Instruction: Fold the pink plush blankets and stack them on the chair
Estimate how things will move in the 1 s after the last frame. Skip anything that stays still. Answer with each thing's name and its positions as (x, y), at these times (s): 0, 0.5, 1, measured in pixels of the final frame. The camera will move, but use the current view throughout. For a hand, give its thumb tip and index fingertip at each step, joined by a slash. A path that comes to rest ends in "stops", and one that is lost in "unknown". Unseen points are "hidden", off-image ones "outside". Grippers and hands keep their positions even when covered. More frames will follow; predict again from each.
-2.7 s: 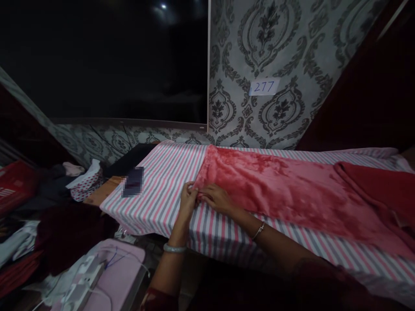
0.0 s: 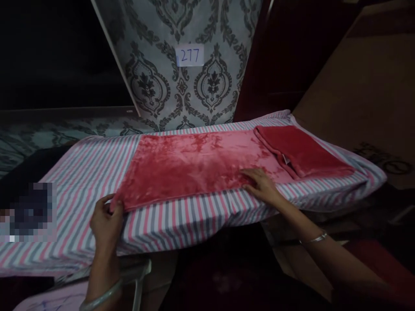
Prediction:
right hand: (243, 184)/(238, 173) (246, 159)/(236, 157) (241, 182)/(236, 175)

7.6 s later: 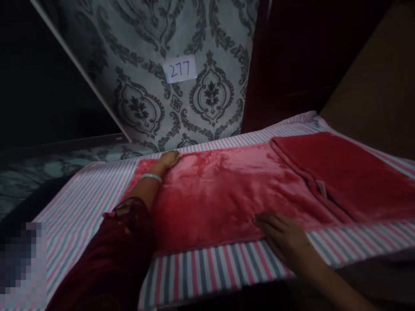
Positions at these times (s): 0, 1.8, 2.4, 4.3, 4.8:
pink plush blanket: (246, 187) (242, 180) (252, 179) (234, 179) (238, 181)
right hand: (267, 232)/(250, 222) (290, 217)/(279, 208) (291, 217)/(279, 207) (328, 193)/(322, 184) (327, 196)/(321, 189)

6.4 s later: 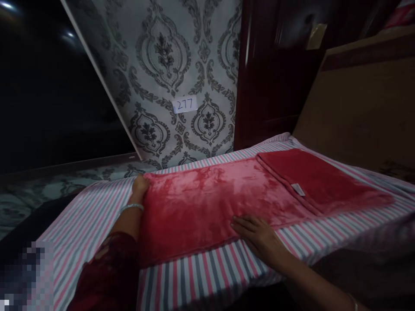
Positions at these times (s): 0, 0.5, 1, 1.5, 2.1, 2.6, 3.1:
pink plush blanket: (237, 192) (235, 191) (239, 194) (271, 184) (269, 187) stops
left hand: (151, 181)/(148, 178) (148, 184)/(144, 187) (139, 212)/(137, 211) (226, 175)/(224, 174) (188, 194)/(185, 190) (202, 200)/(195, 189) (207, 202)/(198, 190)
right hand: (242, 233)/(229, 227) (242, 233)/(230, 227) (241, 235)/(230, 226) (248, 182)/(238, 182) (243, 184)/(238, 179) (245, 183)/(246, 180) (256, 185)/(256, 183)

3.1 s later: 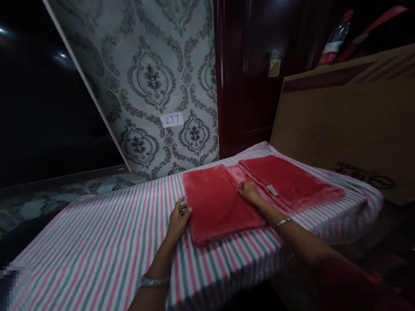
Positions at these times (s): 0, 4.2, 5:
pink plush blanket: (246, 190) (212, 214) (209, 214)
left hand: (192, 207)/(185, 198) (130, 253)/(122, 240) (198, 251)/(201, 248)
right hand: (239, 190)/(239, 188) (285, 199)/(286, 198) (203, 222)/(197, 209)

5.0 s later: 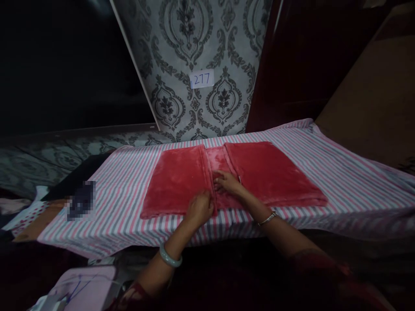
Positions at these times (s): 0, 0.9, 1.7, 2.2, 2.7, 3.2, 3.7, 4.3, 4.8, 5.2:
left hand: (208, 200)/(210, 199) (210, 206)/(216, 201) (204, 197)/(204, 182) (207, 199)/(207, 184) (207, 199)/(207, 184) (213, 170)/(215, 166) (229, 149)/(228, 144) (239, 155)/(234, 147) (240, 155)/(234, 149) (221, 168)/(223, 162)
right hand: (215, 182)/(212, 172) (204, 150)/(205, 153) (188, 159)/(193, 150) unknown

